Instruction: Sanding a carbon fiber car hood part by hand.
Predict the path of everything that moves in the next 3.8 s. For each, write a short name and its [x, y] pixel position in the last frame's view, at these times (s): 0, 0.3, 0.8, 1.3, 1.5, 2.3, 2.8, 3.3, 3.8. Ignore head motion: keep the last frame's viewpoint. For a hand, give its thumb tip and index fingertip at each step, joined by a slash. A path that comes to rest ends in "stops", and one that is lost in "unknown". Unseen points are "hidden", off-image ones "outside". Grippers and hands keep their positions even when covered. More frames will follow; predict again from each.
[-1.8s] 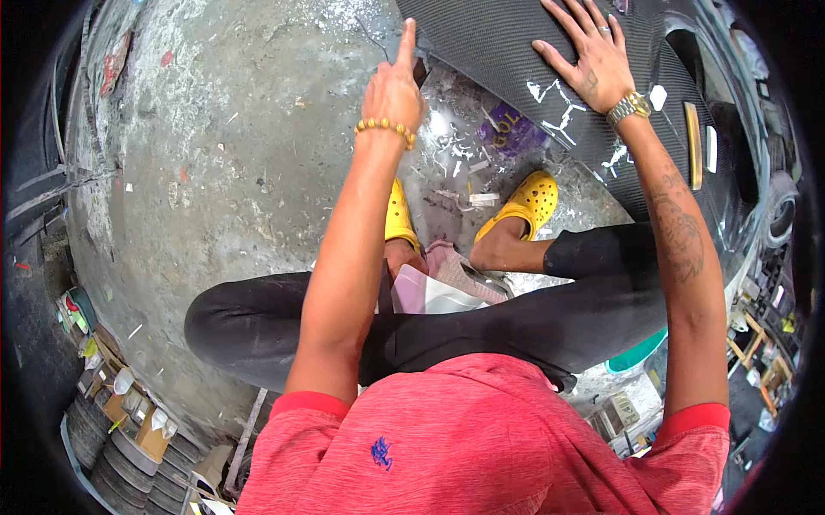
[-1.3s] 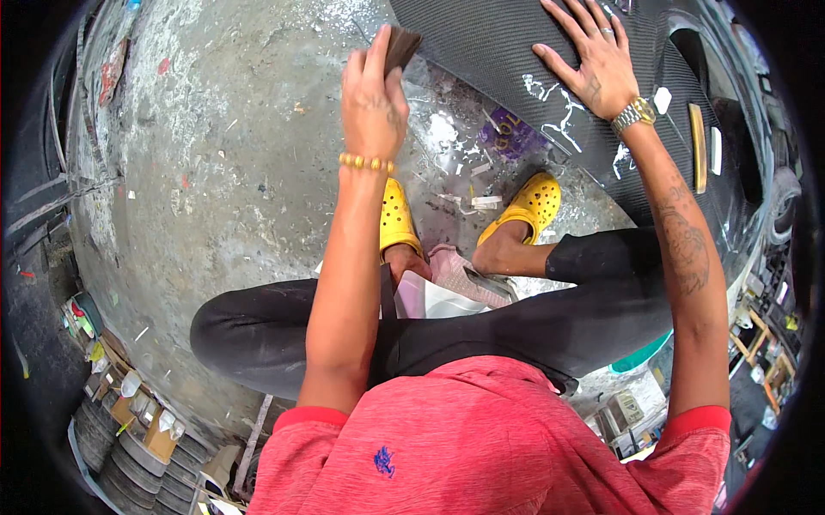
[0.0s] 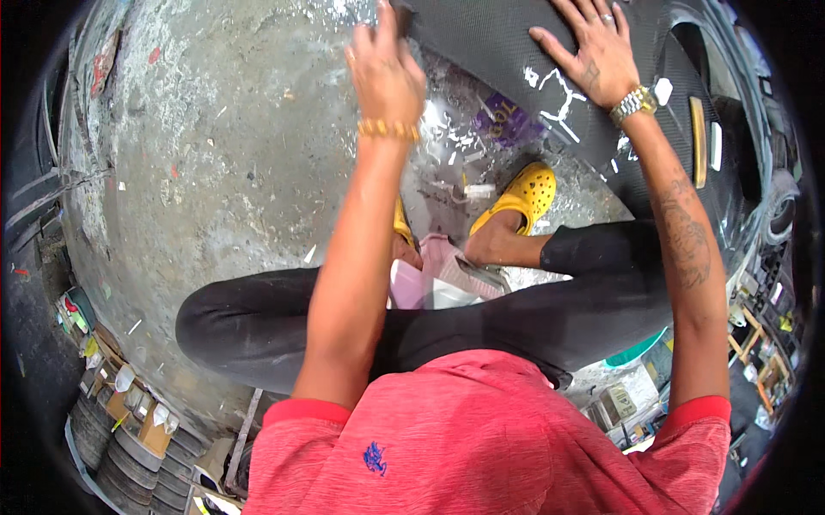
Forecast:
dark wooden sanding block with sandpaper: [402, 26] [411, 27] [405, 19] [434, 55] [387, 7] [402, 22] [432, 58] [395, 27] [365, 76]
left hand: [400, 42]/[387, 1] [406, 45]/[396, 1] [397, 37]/outside [434, 74]/[418, 32] [394, 23]/outside [410, 46]/[395, 4] [437, 81]/[416, 35] [408, 44]/[381, 6] [358, 62]/[322, 47]

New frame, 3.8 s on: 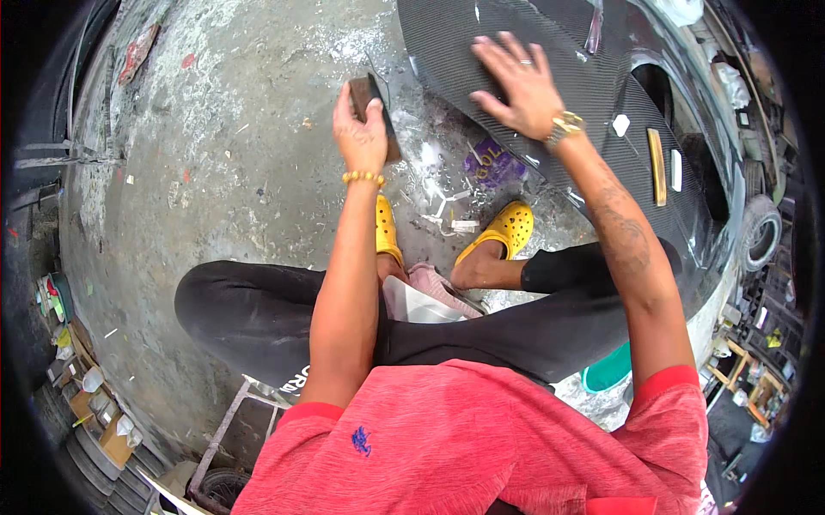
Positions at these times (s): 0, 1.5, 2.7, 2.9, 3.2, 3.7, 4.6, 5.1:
dark wooden sanding block with sandpaper: [376, 113] [425, 74] [399, 43] [425, 84] [393, 46] [421, 57] [373, 50] [414, 102]
left hand: [372, 100]/[343, 82] [416, 86]/[416, 50] [402, 56]/[382, 27] [424, 86]/[401, 50] [400, 54]/[382, 21] [434, 64]/[408, 37] [382, 38]/[369, 6] [421, 103]/[411, 63]
right hand: [477, 94]/[478, 44] [471, 123]/[449, 87] [462, 118]/[462, 85] [466, 123]/[471, 89] [452, 101]/[452, 85] [453, 117]/[461, 91] [448, 97]/[453, 74] [459, 105]/[462, 82]

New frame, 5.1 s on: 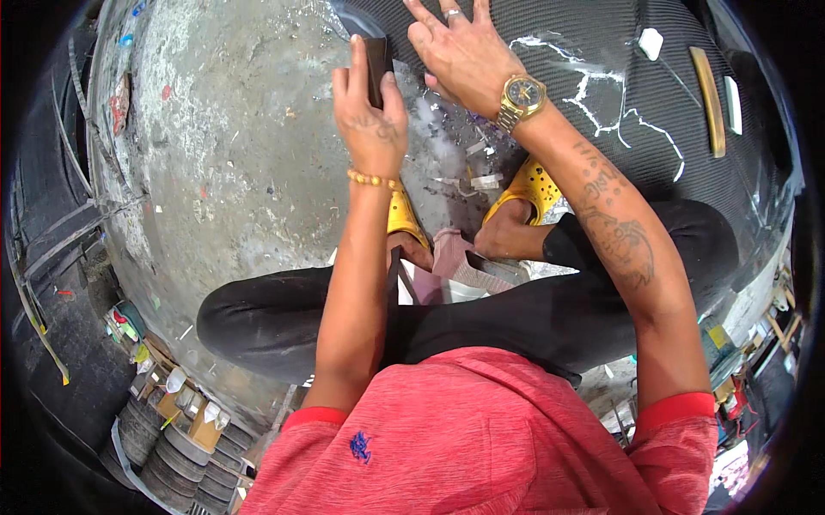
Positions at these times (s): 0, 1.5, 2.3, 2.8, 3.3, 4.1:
dark wooden sanding block with sandpaper: [378, 70] [374, 69] [332, 161] [349, 148] [330, 146] [343, 126]
left hand: [388, 67]/[355, 30] [384, 75]/[354, 37] [328, 145]/[288, 127] [343, 132]/[307, 113] [326, 131]/[290, 115] [335, 107]/[311, 95]
right hand: [433, 55]/[430, 27] [442, 69]/[438, 26] [421, 66]/[382, 11] [431, 68]/[381, 30] [758, 273]/[757, 256] [694, 292]/[697, 274]

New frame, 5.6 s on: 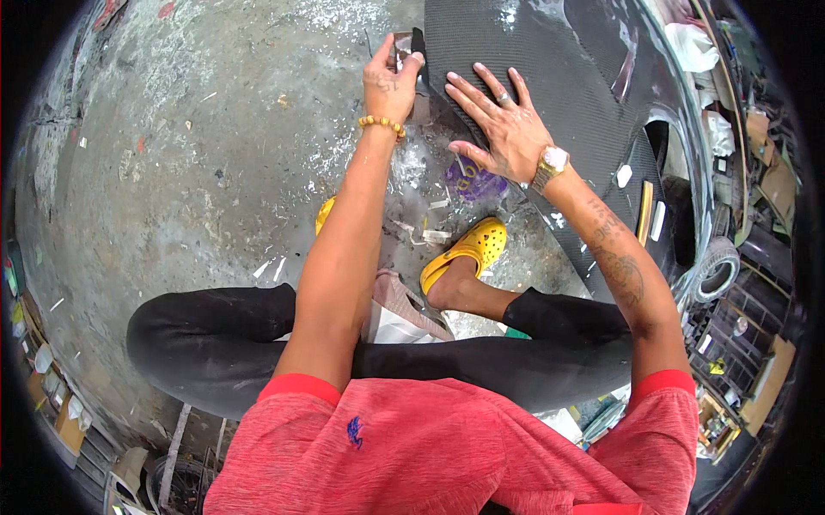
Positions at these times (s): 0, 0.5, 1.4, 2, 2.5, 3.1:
dark wooden sanding block with sandpaper: [409, 54] [403, 78] [430, 67] [470, 108] [453, 93] [438, 72]
left hand: [419, 62]/[393, 42] [413, 72]/[396, 57] [426, 85]/[430, 44] [461, 111]/[465, 64] [449, 100]/[457, 54] [439, 76]/[445, 32]

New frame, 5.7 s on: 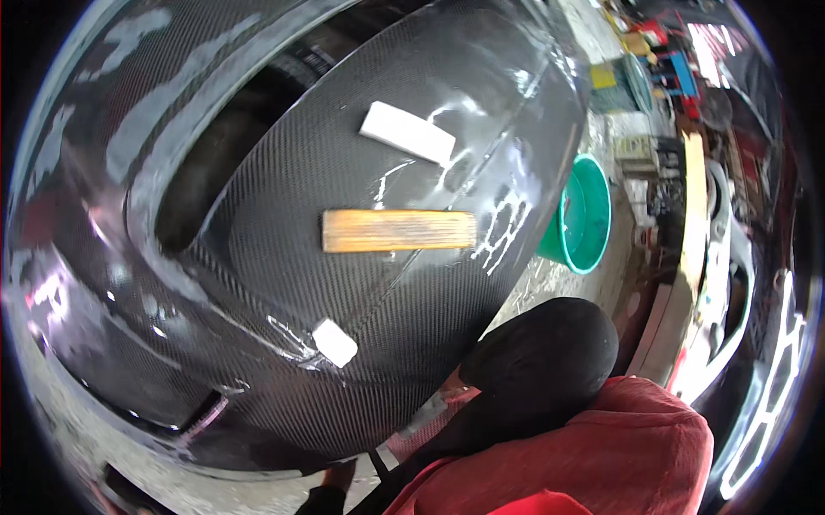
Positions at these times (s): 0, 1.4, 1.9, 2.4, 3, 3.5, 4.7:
green plastic bucket: [575, 215] [575, 215] [547, 184] [529, 222] [547, 259] [556, 264] [563, 477]
right hand: [497, 325]/[490, 317] [543, 232]/[545, 213] [519, 192]/[524, 175] [498, 254]/[500, 248] [514, 289]/[503, 278] [538, 257]/[523, 252] [195, 400]/[151, 354]

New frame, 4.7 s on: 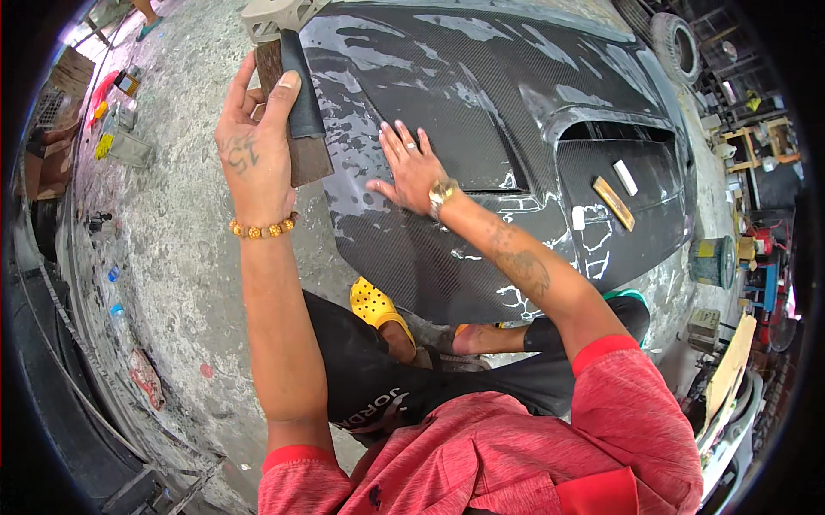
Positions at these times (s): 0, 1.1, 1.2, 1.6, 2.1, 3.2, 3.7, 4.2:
dark wooden sanding block with sandpaper: [294, 111] [290, 111] [292, 111] [306, 112] [337, 118] [408, 133] [414, 141] [325, 110]
small white block: [579, 218] [588, 217] [588, 217] [588, 219] [535, 137] [517, 98] [554, 146] [604, 197]
left hand: [295, 77]/[261, 57] [292, 80]/[262, 56] [291, 81]/[261, 57] [306, 83]/[277, 58] [340, 88]/[302, 59] [418, 104]/[371, 60] [422, 110]/[377, 66] [325, 81]/[297, 52]
right hand: [370, 183]/[384, 133] [568, 221]/[563, 193] [569, 224]/[563, 196] [574, 226]/[567, 198] [517, 144]/[505, 117] [503, 107]/[497, 88] [535, 148]/[532, 129] [568, 191]/[572, 165]

